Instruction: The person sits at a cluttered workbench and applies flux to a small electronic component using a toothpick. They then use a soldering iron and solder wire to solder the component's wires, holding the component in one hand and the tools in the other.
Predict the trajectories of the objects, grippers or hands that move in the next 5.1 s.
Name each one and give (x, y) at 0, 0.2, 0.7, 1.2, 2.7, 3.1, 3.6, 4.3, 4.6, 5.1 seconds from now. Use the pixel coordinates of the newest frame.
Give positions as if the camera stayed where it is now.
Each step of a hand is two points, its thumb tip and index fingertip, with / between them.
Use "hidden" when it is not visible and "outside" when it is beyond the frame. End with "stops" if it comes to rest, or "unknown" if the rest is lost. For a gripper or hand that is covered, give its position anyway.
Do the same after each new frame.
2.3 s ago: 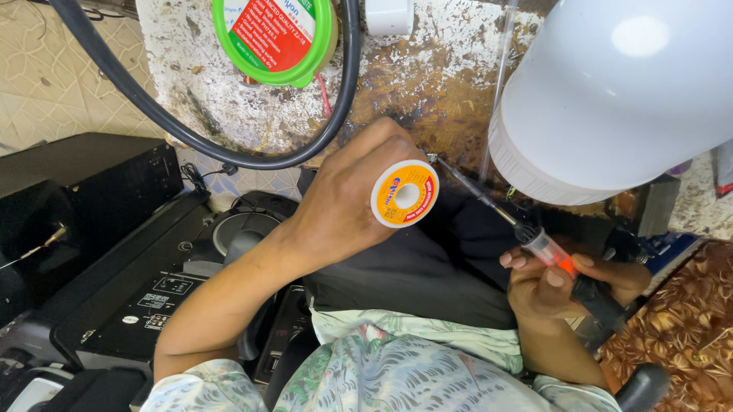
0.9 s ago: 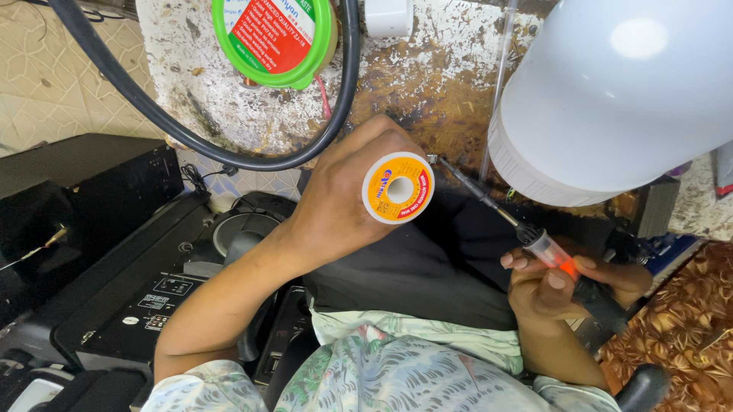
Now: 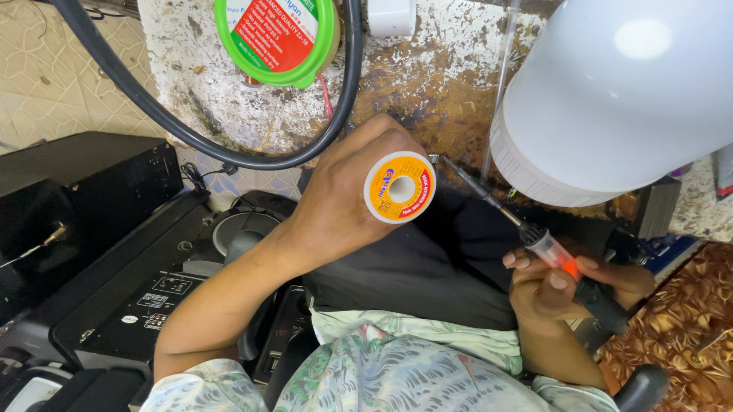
soldering iron with clear and black handle: (538, 240) (536, 240) (541, 243) (543, 253) (523, 259) (521, 258) (525, 257) (524, 257) (519, 255) (531, 264)
left hand: (417, 185)/(423, 172) (416, 184)/(420, 173) (418, 182)/(421, 172) (415, 186)/(417, 174) (410, 188)/(413, 174) (409, 188)/(413, 174) (412, 190)/(413, 174) (411, 188)/(413, 176) (411, 187)/(415, 175) (428, 199)/(412, 180)
right hand: (561, 274)/(528, 269) (554, 272)/(535, 260) (565, 272)/(560, 261) (561, 285)/(590, 285) (530, 300)/(550, 291) (530, 297)/(550, 289) (535, 300)/(549, 290) (533, 296)/(556, 291) (528, 293)/(552, 292) (545, 305)/(570, 304)

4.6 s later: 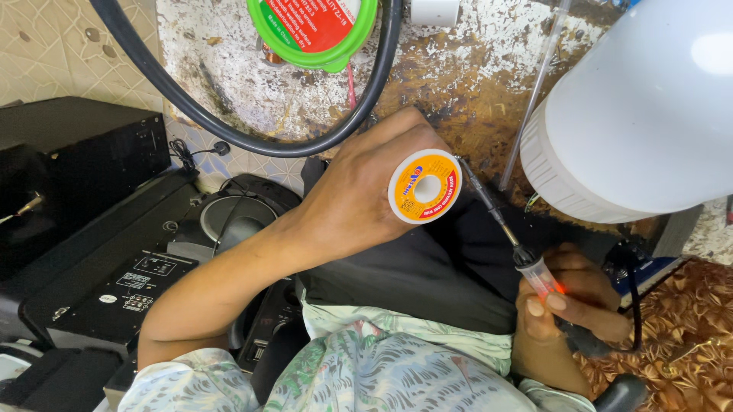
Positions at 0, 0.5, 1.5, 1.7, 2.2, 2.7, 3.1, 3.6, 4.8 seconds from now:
solder wire spool with orange label: (425, 187) (416, 183) (448, 82) stops
soldering iron with clear and black handle: (528, 262) (540, 272) hidden hidden (599, 398) (570, 372) (571, 362) (581, 387) (542, 322)
small component with thin wire leads: (274, 57) (274, 57) (274, 57) (274, 57) (274, 57) (264, 131) (254, 203) (363, 278) (380, 316)
left hand: (431, 186)/(440, 174) (453, 200)/(440, 180) (440, 175)/(448, 158) (430, 178)/(433, 142) (341, 196)/(347, 168) (284, 67)/(257, 42) (281, 204)/(270, 187) (410, 272)/(405, 230) (444, 337)/(451, 322)
right hand: (534, 300)/(558, 301) (551, 314)/(575, 315) unknown

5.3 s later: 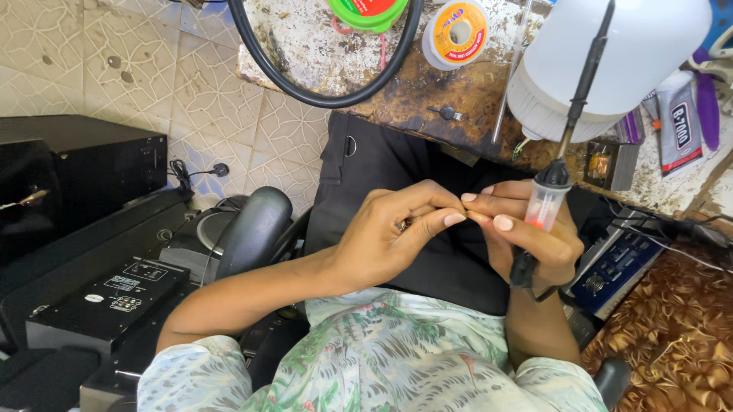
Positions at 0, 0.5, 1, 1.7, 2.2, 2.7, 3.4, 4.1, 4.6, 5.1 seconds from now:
solder wire spool with orange label: (457, 33) (457, 33) (460, 37) (487, 91) (493, 106) (481, 113) stops
soldering iron with clear and black handle: (551, 184) (588, 203) (588, 210) (567, 223) (597, 273) (582, 282) (561, 220) (553, 214) (553, 212) (560, 214)
small component with thin wire leads: (405, 223) (392, 176) hidden hidden hidden (469, 170) (464, 165) (464, 162) (463, 162) (466, 168)
small black and silver USB connector: (451, 113) (451, 113) (451, 113) (455, 122) (448, 130) (442, 135) stops
left hand: (455, 210)/(468, 212) (433, 156)/(435, 158) (466, 80)/(468, 74) (479, 90)/(477, 97) (484, 107)/(485, 115) (460, 172)/(459, 183) (456, 167)/(450, 179) (454, 165)/(452, 176) (455, 166)/(453, 177) (456, 172)/(453, 182)
right hand: (469, 212)/(495, 226) (516, 239)/(534, 238) (523, 249)/(533, 241) (525, 292)/(539, 261) (575, 326)/(597, 306) (603, 308)/(612, 285) (591, 234)/(586, 230) (581, 224)/(582, 221) (582, 225)/(582, 223) (594, 226)/(586, 223)

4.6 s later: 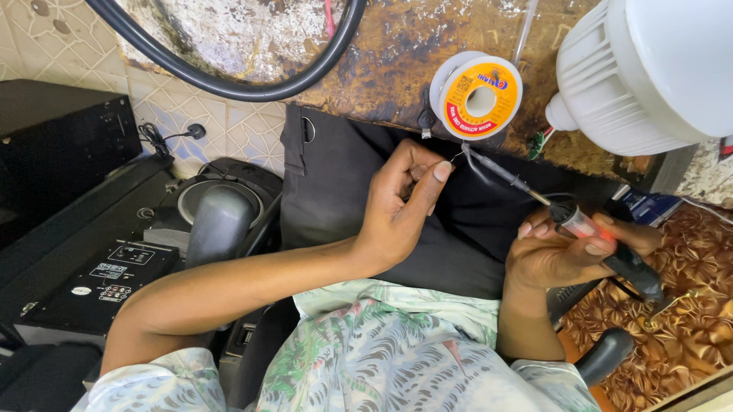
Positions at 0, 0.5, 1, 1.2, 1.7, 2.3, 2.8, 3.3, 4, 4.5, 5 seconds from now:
soldering iron with clear and black handle: (569, 216) (578, 218) (579, 219) (580, 219) (585, 221) (586, 221) (588, 221) (587, 218) (573, 210) stops
small component with thin wire leads: (455, 157) (458, 165) (460, 167) (462, 169) (464, 169) (465, 171) (465, 172) (460, 166) (453, 155) stops
left hand: (442, 168)/(441, 180) (444, 177)/(441, 186) (445, 178)/(443, 189) (446, 180)/(447, 188) (445, 182)/(451, 186) (447, 183)/(451, 187) (447, 182)/(453, 187) (444, 177)/(445, 187) (439, 167)/(439, 179) stops
right hand: (606, 243)/(605, 228) (622, 244)/(611, 227) (625, 245)/(604, 224) (627, 244)/(606, 223) (631, 246)/(586, 231) (632, 248)/(583, 236) (632, 245)/(589, 231) (631, 245)/(596, 228) (613, 234)/(605, 222) (612, 230)/(604, 215) (612, 231)/(605, 215)

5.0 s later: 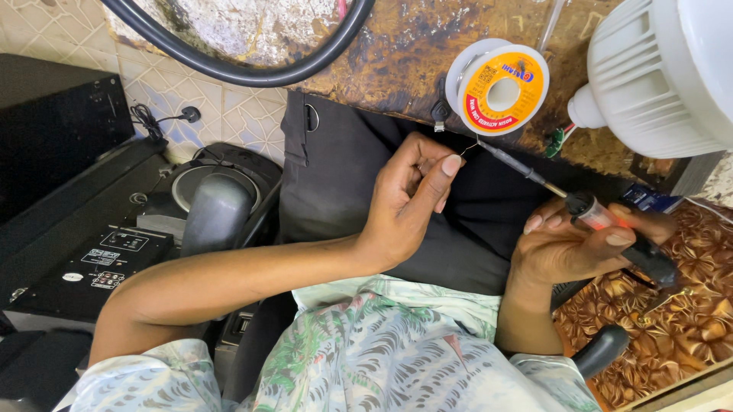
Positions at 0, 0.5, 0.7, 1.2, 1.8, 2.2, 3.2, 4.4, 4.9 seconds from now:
soldering iron with clear and black handle: (585, 207) (584, 205) (585, 205) (586, 206) (583, 203) (584, 203) (572, 236) (556, 253) (535, 250)
right hand: (629, 234)/(619, 216) (627, 235)/(618, 216) (626, 247)/(584, 212) (627, 245)/(596, 209) (626, 235)/(614, 212) (625, 234)/(596, 204) (597, 259)/(603, 245) (554, 278)/(567, 283) (522, 279)/(538, 275)

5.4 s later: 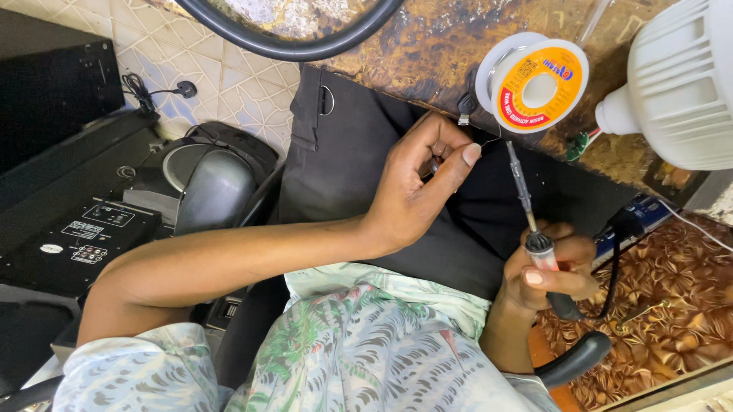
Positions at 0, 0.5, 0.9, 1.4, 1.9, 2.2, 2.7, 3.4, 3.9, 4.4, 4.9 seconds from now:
soldering iron with clear and black handle: (539, 245) (538, 240) (536, 240) (535, 239) (534, 239) (540, 240) (575, 240) (601, 283) (667, 312) (643, 281) (628, 261)
small component with thin wire leads: (486, 143) (484, 143) (483, 140) (484, 141) (485, 141) (485, 143) (494, 161) (492, 207) (481, 243) (489, 238) (487, 227)
left hand: (473, 150)/(462, 164) (473, 151)/(461, 165) (471, 146)/(460, 162) (472, 148)/(462, 163) (472, 149)/(461, 165) (472, 150)/(464, 164) (477, 165)/(474, 174) (480, 212)/(469, 213) (468, 252)/(462, 245) (472, 247)/(462, 244) (467, 238)/(469, 232)
right hand: (527, 268)/(531, 273) (531, 267)/(532, 273) (528, 266)/(532, 273) (525, 272)/(529, 272) (523, 264)/(527, 271) (534, 279)/(533, 272) (577, 276)/(579, 265) (586, 304)/(621, 293) (707, 366)/(693, 313) (676, 310)/(659, 299) (676, 272)/(652, 281)

